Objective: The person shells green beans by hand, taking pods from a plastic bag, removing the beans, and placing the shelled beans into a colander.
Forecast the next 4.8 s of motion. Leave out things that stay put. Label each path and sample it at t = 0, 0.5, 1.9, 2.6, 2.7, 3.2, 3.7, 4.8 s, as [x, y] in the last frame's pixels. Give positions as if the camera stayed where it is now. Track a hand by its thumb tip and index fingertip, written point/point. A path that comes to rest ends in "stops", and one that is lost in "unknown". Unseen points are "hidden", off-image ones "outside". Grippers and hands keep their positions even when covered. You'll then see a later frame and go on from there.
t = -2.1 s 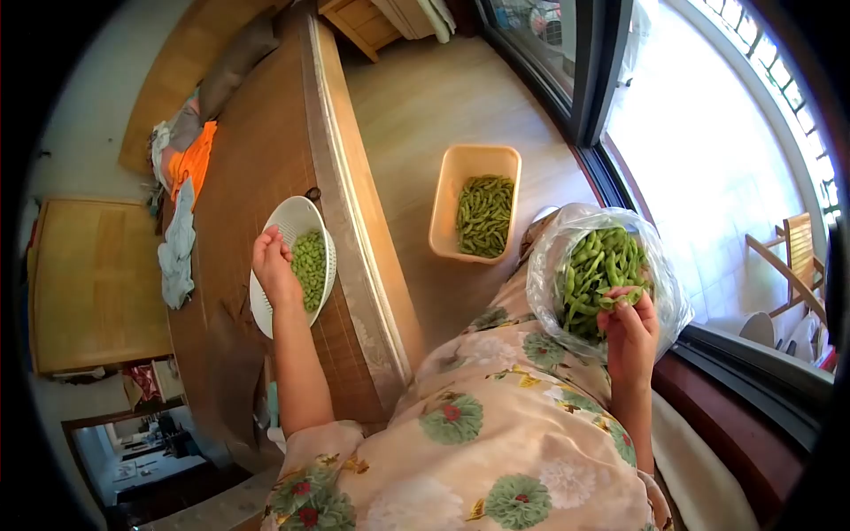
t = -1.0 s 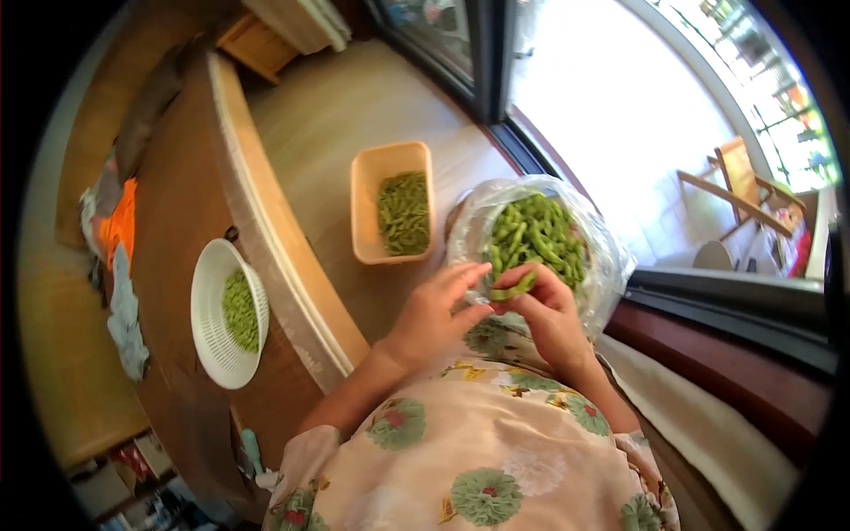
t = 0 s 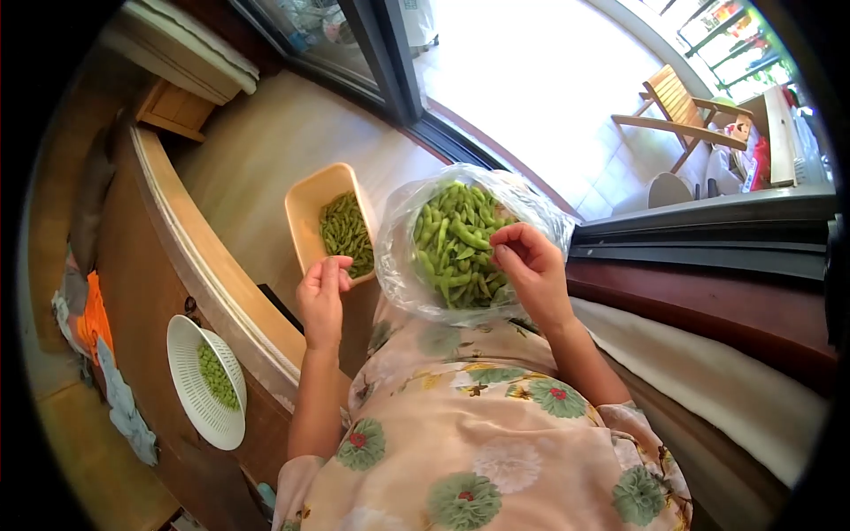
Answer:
green bean pod: hidden hidden [465, 250] [464, 271] stops
left hand: [332, 259]/[348, 266] [430, 255]/[430, 241] [460, 270]/[460, 260] [464, 282]/[459, 275] [467, 282]/[460, 274] [466, 283]/[460, 278] [468, 287]/[458, 285] [458, 276]/[460, 286]
right hand: [500, 250]/[496, 242] [466, 245]/[453, 221] [478, 258]/[471, 256] [474, 276]/[466, 269] [474, 276]/[467, 270] [474, 280]/[466, 273] [474, 282]/[473, 279] [478, 278]/[477, 276]

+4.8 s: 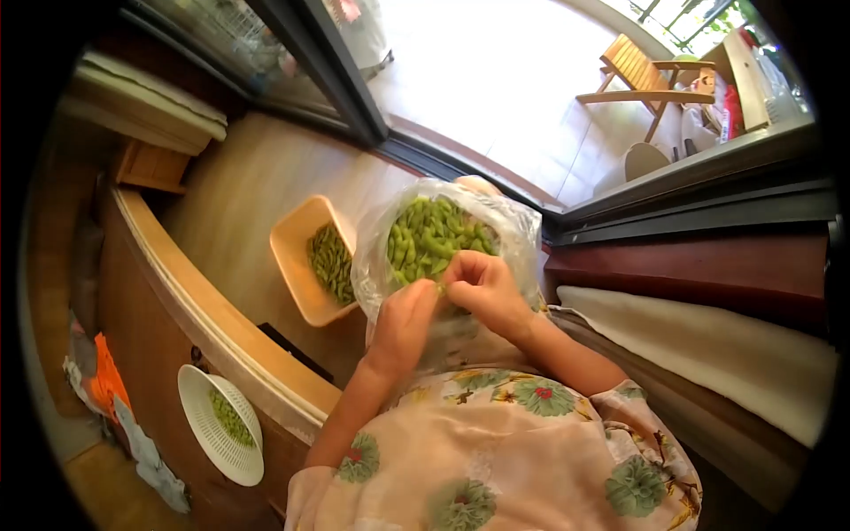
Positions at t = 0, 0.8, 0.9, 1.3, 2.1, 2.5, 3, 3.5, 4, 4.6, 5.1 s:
left hand: [430, 292]/[435, 301] [429, 286]/[449, 298] [430, 288]/[450, 299] [422, 281]/[433, 291] [437, 294]/[442, 279] [429, 287]/[443, 281] [423, 284]/[445, 282] [434, 289]/[452, 288] [422, 281]/[441, 295] [440, 288]/[445, 286] [425, 280]/[432, 288]
right hand: [450, 290]/[448, 289] [454, 290]/[450, 289] [455, 289]/[451, 289] [435, 291]/[441, 282] [438, 285]/[441, 275] [442, 279]/[442, 273] [449, 279]/[446, 274] [443, 279]/[440, 273] [436, 286]/[439, 285] [445, 267]/[446, 268] [439, 274]/[440, 278]

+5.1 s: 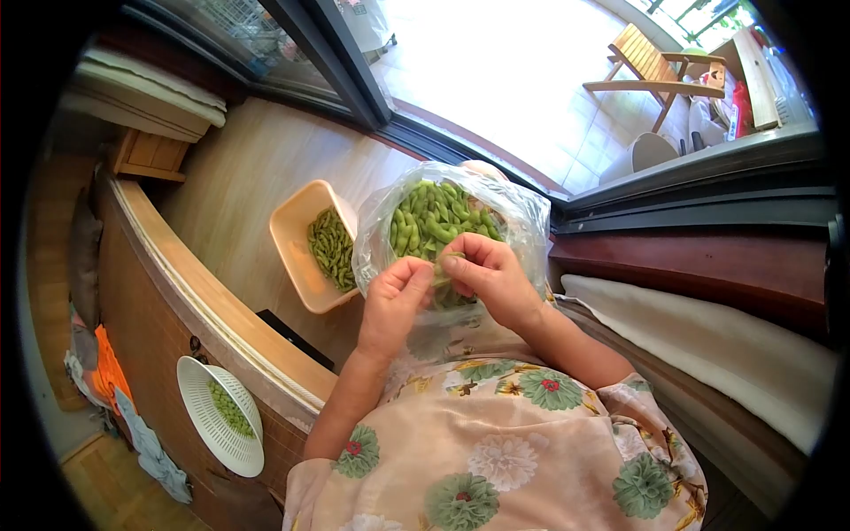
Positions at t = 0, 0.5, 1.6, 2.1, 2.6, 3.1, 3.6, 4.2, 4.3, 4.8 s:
green bean pod: [444, 269] [445, 270] [442, 269] [434, 266] [292, 255] hidden hidden hidden hidden hidden
handful of shelled beans: hidden hidden hidden hidden hidden [211, 376] [217, 399] hidden hidden hidden
left hand: [429, 268]/[436, 276] [431, 269]/[438, 275] [425, 279]/[441, 261] [420, 270]/[429, 274] [278, 274]/[293, 266] [195, 362]/[188, 347] [204, 396]/[199, 388] [242, 289]/[240, 276] [253, 284]/[252, 280] [331, 297]/[339, 296]
right hand: [444, 261]/[444, 266] [444, 258]/[446, 264] [444, 260]/[446, 261] [442, 263]/[439, 257] [440, 268]/[431, 258] [440, 269]/[431, 257] [444, 265]/[435, 256] [423, 263]/[418, 256] [424, 261]/[418, 254] [410, 258]/[407, 251]

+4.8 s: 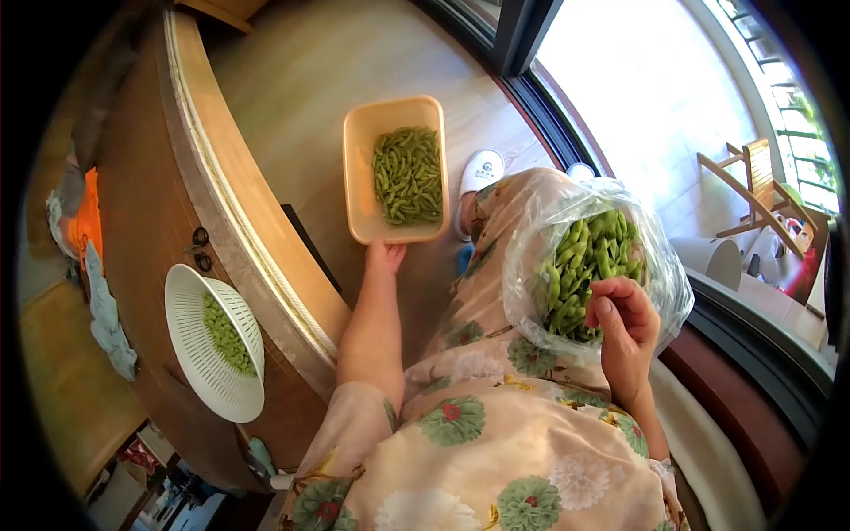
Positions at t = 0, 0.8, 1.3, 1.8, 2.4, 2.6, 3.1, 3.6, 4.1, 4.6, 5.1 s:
peach plastic bin: [396, 170] [390, 110] [374, 137] [393, 160] [404, 163] [400, 160] [401, 167] [402, 169] [407, 167] [402, 160] [381, 122]
left hand: [383, 228]/[388, 229] [385, 200]/[381, 198] [364, 266]/[364, 256] [377, 296]/[375, 285] [380, 315]/[383, 304] [375, 316]/[382, 308] [378, 313]/[387, 306] [382, 314]/[386, 302] [381, 309]/[389, 300] [380, 284]/[380, 275] [371, 279]/[375, 269]
right hand: [600, 300]/[596, 288] [569, 234]/[560, 213] [481, 220]/[486, 162] [428, 241]/[415, 231] [364, 240]/[364, 235] [360, 239]/[360, 234] [337, 221]/[337, 220] [451, 254]/[446, 241] [457, 253]/[456, 245] [340, 219]/[360, 219] [181, 350]/[186, 336]

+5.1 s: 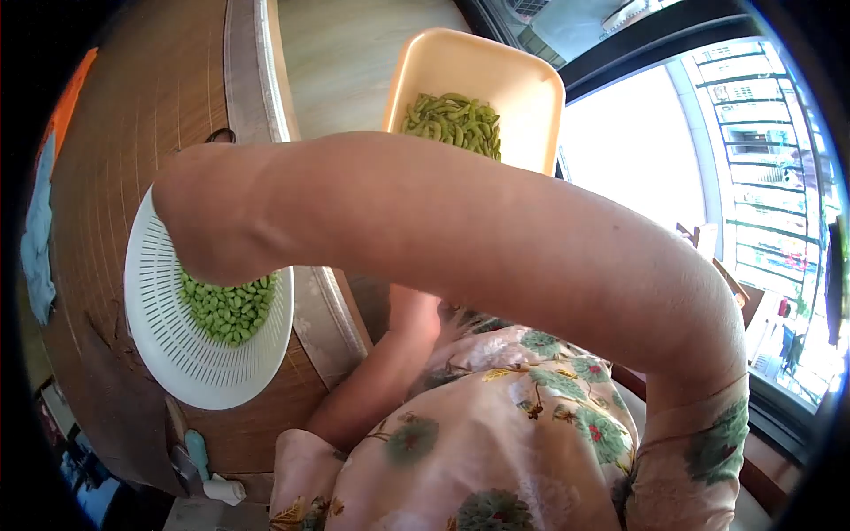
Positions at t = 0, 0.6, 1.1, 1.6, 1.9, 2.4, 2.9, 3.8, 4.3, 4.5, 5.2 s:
peach plastic bin: [474, 119] [450, 184] [458, 150] [474, 156] [475, 165] [479, 176] [486, 182] [489, 183] stops
left hand: [438, 253]/[434, 247] [437, 256]/[434, 255] [431, 251]/[426, 247] [402, 227]/[386, 206] [385, 237]/[370, 201] [396, 245]/[381, 200] [400, 248]/[385, 203] [404, 249]/[390, 204] stops
right hand: [207, 263]/[208, 249] [314, 156]/[306, 172] [512, 209]/[521, 184] [528, 223]/[527, 194] [529, 232]/[533, 199] [433, 240]/[411, 221] [478, 171]/[459, 141] [445, 230]/[430, 210] [460, 198]/[441, 184] [434, 239]/[426, 234] [403, 232]/[398, 224]

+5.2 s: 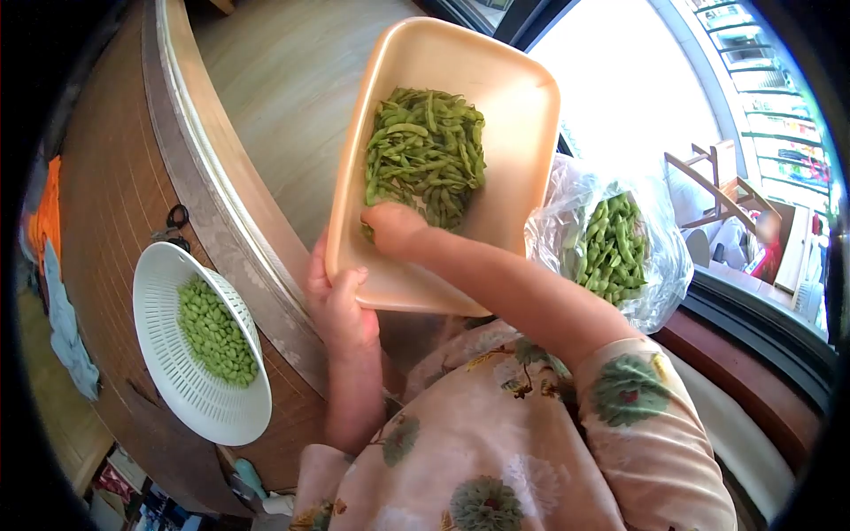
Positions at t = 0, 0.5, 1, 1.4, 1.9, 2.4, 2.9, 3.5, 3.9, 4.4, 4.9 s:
peach plastic bin: [442, 166] [437, 162] [442, 166] [445, 170] [444, 169] [435, 170] [406, 186] [403, 185] [405, 188] [555, 214] [555, 214]
left hand: [359, 271]/[335, 222] [358, 276]/[334, 226] [358, 271]/[337, 223] [359, 269]/[337, 221] [359, 269]/[338, 220] [353, 266]/[332, 217] [360, 231]/[336, 201] [366, 246]/[361, 231] [381, 228]/[363, 214] [628, 310]/[637, 302] [634, 287]/[634, 279]
right hand: [377, 234]/[372, 227] [358, 228]/[360, 224] [375, 190]/[370, 187] [437, 240]/[442, 236] [419, 208]/[395, 208] [494, 211]/[485, 210] [627, 271]/[619, 271] [642, 287]/[633, 285] [654, 265]/[655, 257] [645, 263]/[650, 253] [651, 276]/[653, 269]

